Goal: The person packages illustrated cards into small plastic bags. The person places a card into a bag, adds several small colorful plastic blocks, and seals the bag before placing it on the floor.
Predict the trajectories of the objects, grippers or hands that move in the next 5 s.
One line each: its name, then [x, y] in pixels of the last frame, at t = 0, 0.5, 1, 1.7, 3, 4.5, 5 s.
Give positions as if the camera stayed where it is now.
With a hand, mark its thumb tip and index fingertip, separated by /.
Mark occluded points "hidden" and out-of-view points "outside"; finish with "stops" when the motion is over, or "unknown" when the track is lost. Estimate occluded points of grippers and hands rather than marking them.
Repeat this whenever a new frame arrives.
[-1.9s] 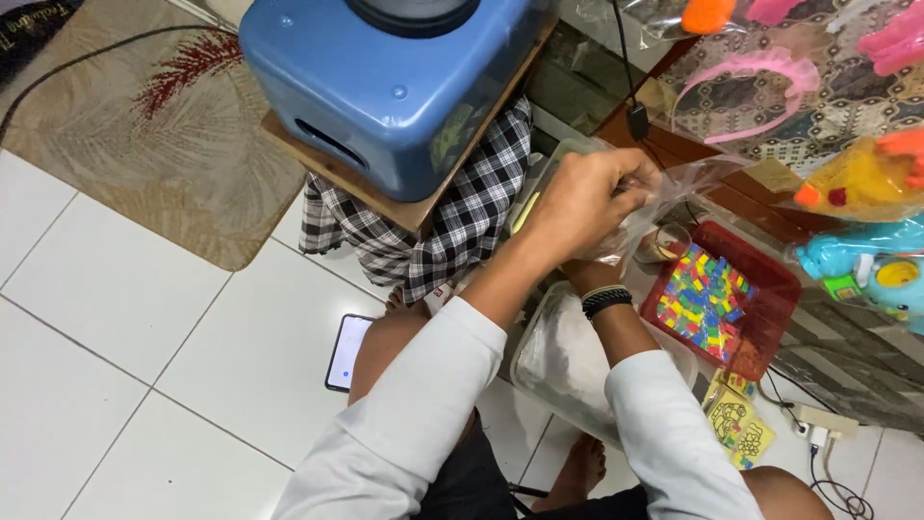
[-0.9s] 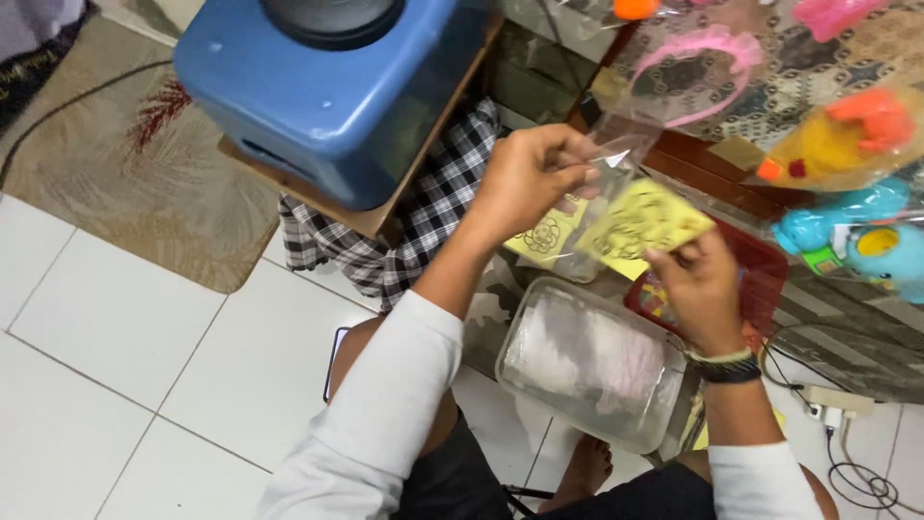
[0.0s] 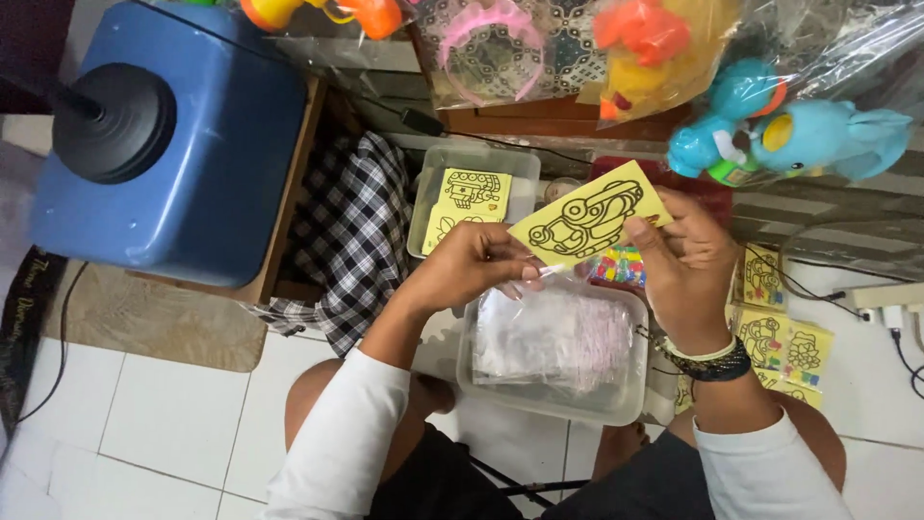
yellow card with car drawing: [589, 217] [566, 235] [541, 255] [540, 273] [521, 247] [539, 261] [491, 202]
small clear plastic bag: [566, 257] [558, 243] [549, 247] [552, 257] [534, 228] [554, 243] [493, 185]
strip of small colorful blocks: hidden hidden hidden hidden [663, 245] [573, 248] [514, 200]
left hand: [531, 274]/[535, 257] [522, 267]/[530, 251] [528, 269]/[533, 257] [537, 281]/[547, 253] [508, 250]/[504, 250] [531, 270]/[538, 257] [487, 208]/[483, 202]
right hand: [632, 222]/[637, 194] [607, 228]/[613, 205] [583, 241]/[588, 234] [573, 245]/[580, 244] [670, 237]/[669, 232] [589, 219]/[574, 211] [632, 204]/[627, 188]

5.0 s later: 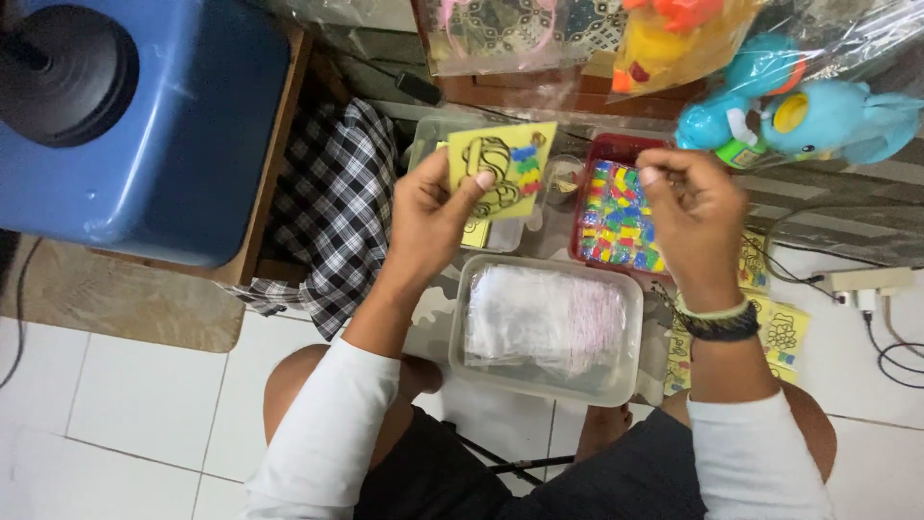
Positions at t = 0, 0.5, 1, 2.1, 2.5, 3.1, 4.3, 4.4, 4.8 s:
yellow card with car drawing: [500, 170] [474, 163] [485, 161] [571, 235] [573, 245] [567, 236] [548, 240] stops
small clear plastic bag: [502, 152] [479, 139] [492, 132] [590, 216] [586, 227] [575, 219] [557, 216] [558, 215] [564, 212]
strip of small colorful blocks: [525, 169] [482, 172] [489, 173] [576, 242] [578, 254] [580, 248] hidden hidden hidden
left hand: [495, 177]/[491, 170] [466, 169]/[463, 147] [466, 171]/[473, 140] [555, 242]/[560, 230] [562, 251]/[572, 232] [559, 249]/[563, 232] [531, 209]/[533, 182] stops
right hand: [647, 177]/[644, 159] [586, 163]/[593, 149] [581, 180]/[580, 172] [627, 211]/[636, 195] [596, 213]/[599, 208] [608, 230]/[612, 233] [589, 218]/[585, 238] [593, 216]/[591, 241] [610, 201]/[586, 225]

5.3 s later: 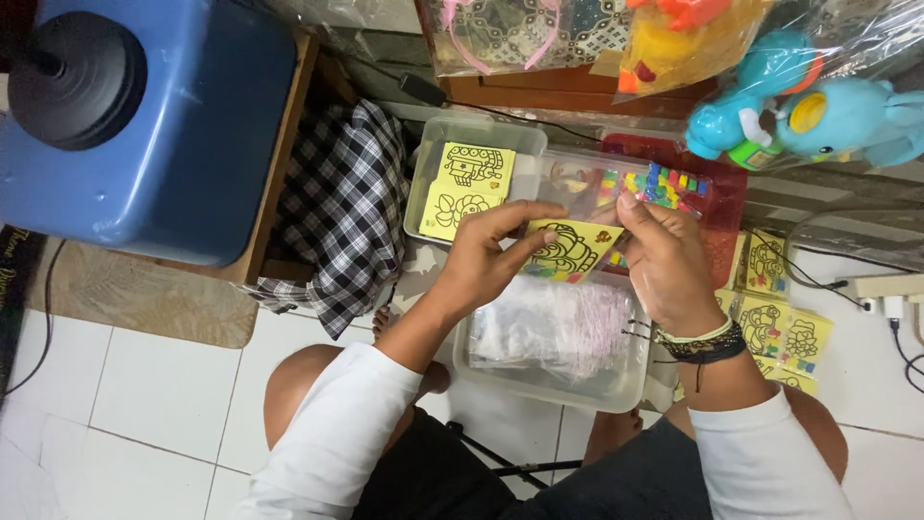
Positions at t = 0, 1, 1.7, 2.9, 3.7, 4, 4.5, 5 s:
yellow card with car drawing: [567, 248] [545, 236] [543, 240] [786, 238] [873, 351] [812, 336] [799, 342] [799, 342]
small clear plastic bag: [575, 225] [546, 233] [543, 237] [788, 239] [873, 351] [812, 336] [799, 342] [799, 342]
strip of small colorful blocks: [552, 272] [531, 258] [536, 265] [743, 276] [842, 370] [830, 369] [811, 367] [792, 365]
left hand: [554, 236]/[567, 207] [526, 222]/[533, 199] [523, 223]/[521, 218] [547, 298]/[561, 263] [504, 380]/[521, 318] [493, 384]/[508, 319] [509, 352]/[520, 319] [532, 330]/[532, 315]
right hand: [630, 197]/[600, 215] [580, 227]/[581, 210] [586, 219]/[586, 219] [804, 234]/[831, 215] [877, 356]/[891, 349] [822, 338]/[822, 330] [803, 336]/[829, 328] [921, 301]/outside

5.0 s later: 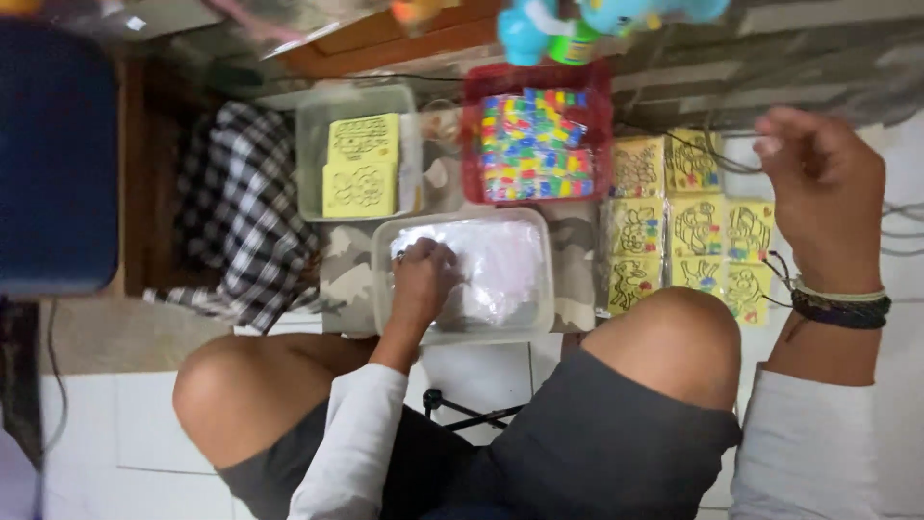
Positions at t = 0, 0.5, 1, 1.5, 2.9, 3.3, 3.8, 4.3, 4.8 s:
small clear plastic bag: hidden [461, 273] [399, 214] [377, 179] [389, 197] [399, 208] [296, 132] [255, 118] [234, 108]
left hand: [454, 278]/[451, 263] [462, 284]/[453, 270] [392, 254]/[378, 246] [361, 208]/[343, 163] [390, 213]/[395, 208] [383, 222]/[391, 216] [280, 162]/[279, 152] [252, 158]/[253, 142] [234, 150]/[236, 135]
right hand: [763, 145]/[771, 122] [491, 266]/[498, 229] [414, 219]/[431, 143] [399, 148]/[408, 119] [381, 212]/[379, 164] [400, 207]/[403, 203] [412, 182]/[404, 172] [368, 172]/[377, 165] [383, 170]/[384, 177]

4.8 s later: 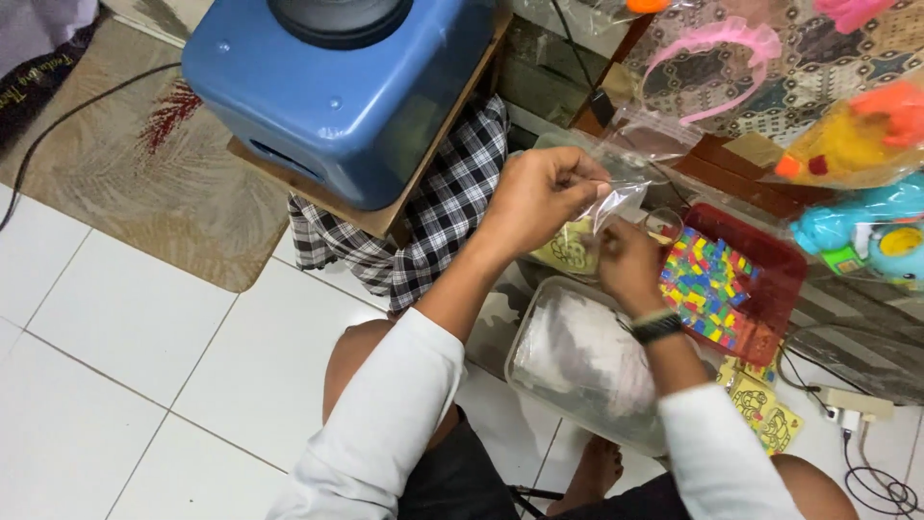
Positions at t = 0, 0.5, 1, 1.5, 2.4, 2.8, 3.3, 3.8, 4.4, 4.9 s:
yellow card with flower drawing: [572, 246] [767, 273] [803, 277] [776, 278] [704, 304] [665, 321] [645, 303] [646, 289] [667, 298] [672, 303]
small clear plastic bag: [635, 166] [653, 248] [696, 323] [685, 321] [703, 299] [679, 304] [660, 284] [664, 268] [683, 279] [686, 286]
strip of small colorful blocks: hidden hidden hidden hidden hidden hidden hidden hidden [802, 327] [798, 280]
left hand: [598, 193]/[605, 182] [634, 250]/[632, 247] [673, 318]/[672, 312] [666, 315]/[671, 308] [660, 313]/[666, 308] [673, 313]/[679, 301] [636, 297]/[638, 289] [628, 281]/[627, 276] [646, 292]/[639, 288] [652, 300]/[660, 288]
right hand: [596, 242]/[596, 249] [769, 309]/[853, 254] [846, 304]/[875, 295] [816, 300]/[848, 279] [759, 301]/[766, 293] [706, 310]/[706, 305] [739, 300]/[743, 298] [686, 315]/[696, 290] [783, 340]/[777, 330] [837, 288]/[828, 280]

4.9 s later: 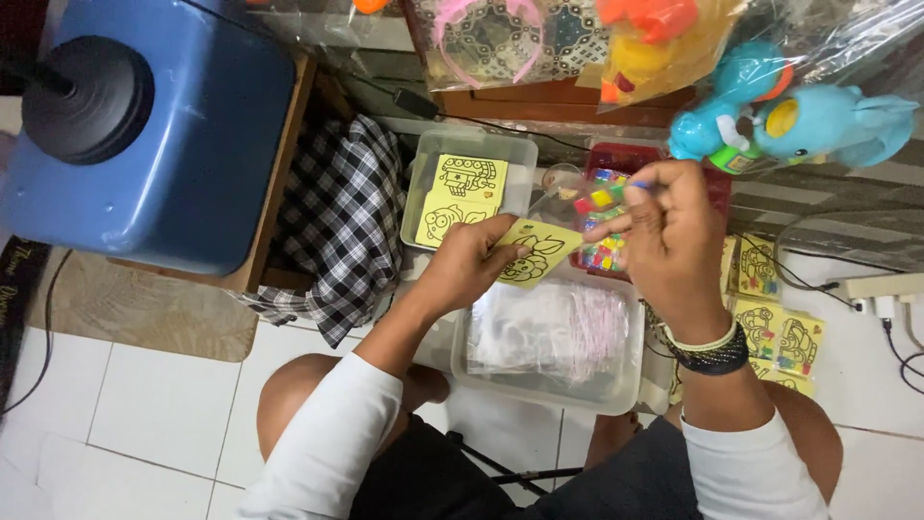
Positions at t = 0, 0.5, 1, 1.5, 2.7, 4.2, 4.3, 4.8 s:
yellow card with flower drawing: [536, 253] [537, 255] [536, 261] [545, 260] [475, 189] [478, 195] [483, 196] [525, 232]
small clear plastic bag: [549, 231] [549, 234] [544, 245] [553, 239] [478, 163] [479, 159] [484, 161] [537, 215]
strip of small colorful blocks: [606, 196] [606, 193] [552, 245] [549, 277] [482, 207] [493, 216] [496, 217] [525, 242]
thin wooden stick: hidden hidden hidden hidden hidden hidden [566, 185] [605, 185]
left hand: [521, 255]/[527, 241] [520, 260]/[529, 245] [520, 265]/[530, 250] [531, 262]/[537, 253] [461, 190]/[459, 169] [464, 191]/[464, 171] [470, 195]/[467, 175] [510, 237]/[508, 221]
right hand: [640, 192]/[633, 187] [636, 189]/[628, 182] [562, 239]/[557, 226] [588, 226]/[598, 202] [566, 208]/[568, 181] [565, 189]/[563, 186] [579, 186]/[575, 179] [631, 179]/[649, 178]

